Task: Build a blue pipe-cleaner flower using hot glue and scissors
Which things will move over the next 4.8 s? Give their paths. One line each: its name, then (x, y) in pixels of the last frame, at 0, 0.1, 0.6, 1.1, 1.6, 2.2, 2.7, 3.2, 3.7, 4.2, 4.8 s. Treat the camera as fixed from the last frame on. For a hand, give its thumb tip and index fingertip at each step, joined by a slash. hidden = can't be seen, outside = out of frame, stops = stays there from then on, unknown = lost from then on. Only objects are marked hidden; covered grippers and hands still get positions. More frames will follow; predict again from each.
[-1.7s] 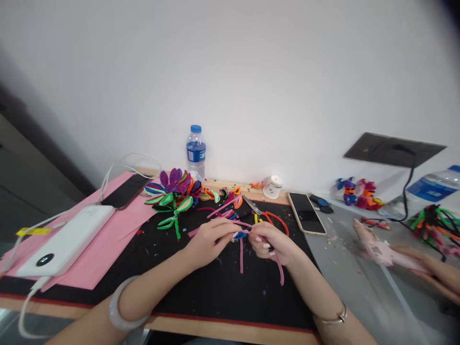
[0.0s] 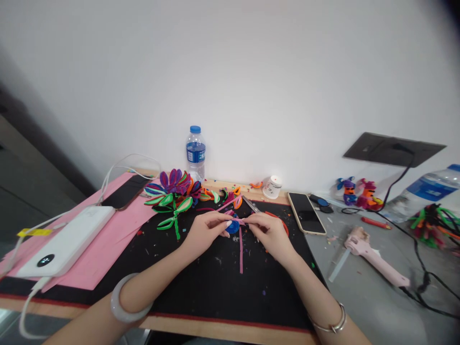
right hand: (250, 225)/(241, 223) (248, 226)/(241, 224) (248, 231)/(242, 231) (247, 232)/(239, 229) (243, 234)/(240, 240) (245, 231)/(245, 238) (246, 232)/(246, 241) (246, 235)/(245, 242) (241, 239)/(241, 244) (238, 240)/(241, 247) (237, 237)/(239, 246)

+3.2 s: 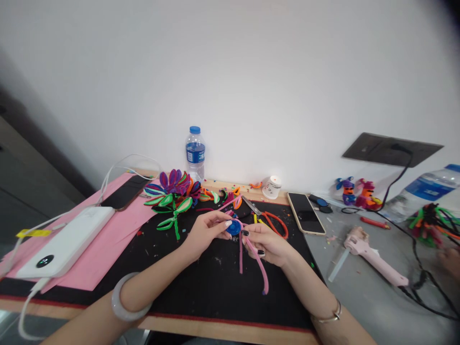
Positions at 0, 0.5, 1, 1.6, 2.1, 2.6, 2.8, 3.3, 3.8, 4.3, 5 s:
right hand: (245, 235)/(245, 242) (240, 239)/(240, 244) (238, 240)/(241, 247) (236, 237)/(238, 246) (236, 236)/(239, 242) (236, 236)/(239, 243) (236, 236)/(240, 244) (236, 236)/(240, 227) (236, 236)/(235, 218) (235, 238)/(234, 218) (234, 239)/(234, 220)

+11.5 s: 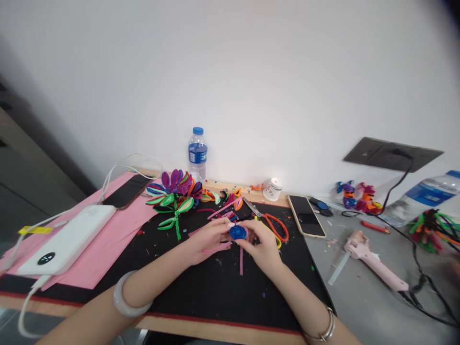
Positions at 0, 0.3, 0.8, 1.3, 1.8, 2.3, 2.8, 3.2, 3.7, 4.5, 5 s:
blue pipe-cleaner coil with pink stems: (238, 232) (238, 232) (233, 225) (234, 226) (231, 225) (233, 229) (234, 230) (236, 232) (229, 223) stops
left hand: (234, 226)/(234, 227) (235, 226)/(238, 229) (235, 226)/(233, 221) (237, 230)/(238, 219) (233, 226)/(234, 218) (235, 227)/(234, 220) (234, 227)/(233, 224) (236, 230)/(234, 228) (230, 219)/(227, 215) stops
right hand: (237, 240)/(238, 228) (240, 234)/(239, 228) (239, 234)/(241, 220) (243, 232)/(241, 219) (246, 227)/(246, 222) (254, 219)/(252, 218) (257, 218)/(254, 221) (257, 217)/(256, 219) (276, 220)/(274, 215) unknown

